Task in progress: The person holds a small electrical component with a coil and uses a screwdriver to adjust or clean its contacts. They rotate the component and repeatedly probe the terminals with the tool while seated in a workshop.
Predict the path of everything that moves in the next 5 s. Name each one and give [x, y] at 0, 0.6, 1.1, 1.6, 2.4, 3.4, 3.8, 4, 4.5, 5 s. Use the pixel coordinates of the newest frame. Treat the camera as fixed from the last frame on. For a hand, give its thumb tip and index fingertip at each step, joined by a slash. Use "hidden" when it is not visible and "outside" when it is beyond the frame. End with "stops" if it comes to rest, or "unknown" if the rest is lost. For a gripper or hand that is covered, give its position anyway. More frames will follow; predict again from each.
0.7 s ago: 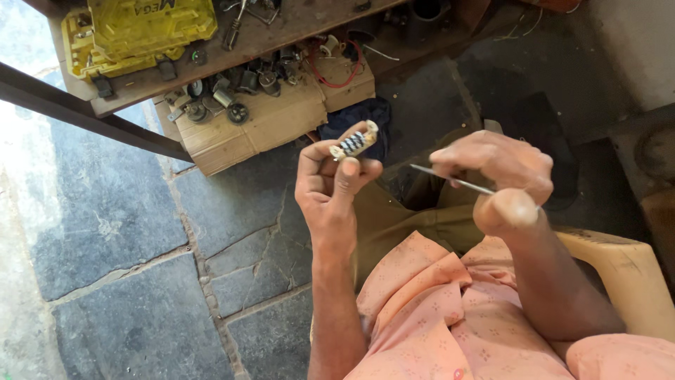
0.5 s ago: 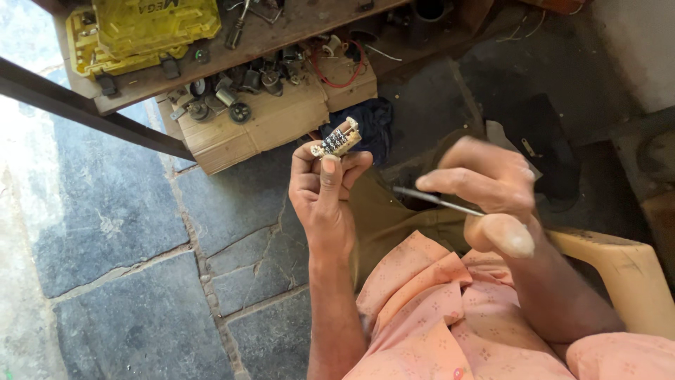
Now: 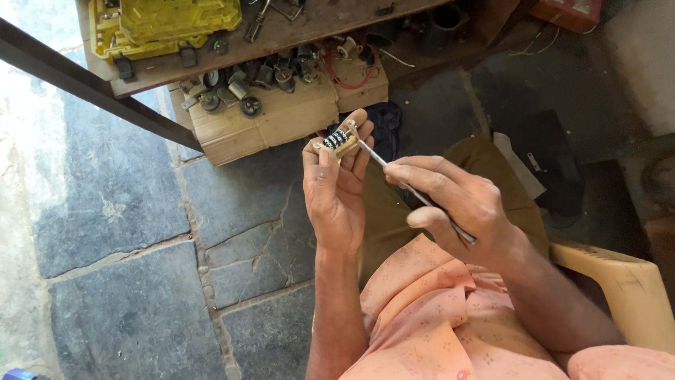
small beige component with black-and-white dials: [337, 139] [341, 143] [342, 143] [337, 143] [330, 142] [337, 148] [340, 156] [344, 158] [343, 161] [352, 162]
thin metal screwdriver: [415, 191] [402, 190] [389, 199] [403, 181] [388, 186] [409, 176] [405, 197] [405, 198] [396, 217] [399, 216]
left hand: [323, 151]/[334, 129] [310, 155]/[337, 131] [318, 159]/[345, 121] [310, 158]/[343, 122] [300, 156]/[330, 120] [307, 157]/[338, 128] [308, 158]/[342, 141] [314, 158]/[346, 144] [314, 162]/[345, 141] [323, 158]/[357, 148]
right hand: [409, 200]/[397, 167] [396, 186]/[385, 162] [383, 192]/[378, 166] [401, 170]/[378, 164] [388, 183]/[372, 161] [410, 159]/[379, 168] [386, 178]/[375, 176] [385, 183]/[377, 174] [378, 205]/[371, 182] [381, 202]/[376, 178]

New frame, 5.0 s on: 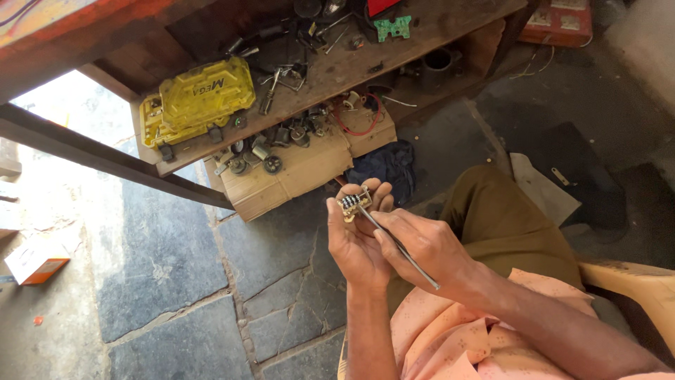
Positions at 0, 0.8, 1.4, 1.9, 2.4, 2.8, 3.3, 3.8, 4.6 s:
thin metal screwdriver: [399, 247] [418, 234] [425, 235] [410, 244] [412, 243] [409, 244] [403, 247] [412, 242] [405, 249]
left hand: [328, 202]/[356, 190] [360, 204]/[367, 188] [379, 212]/[370, 185] [375, 211]/[364, 185] [370, 220]/[362, 187] [371, 217]/[362, 186] stops
right hand: [380, 236]/[373, 215] [392, 222]/[381, 208] [399, 221]/[387, 206] [389, 225]/[386, 210] [390, 227]/[380, 209] [387, 227]/[381, 210] [382, 227]/[378, 209] [388, 227]/[377, 210] [382, 232]/[378, 211]

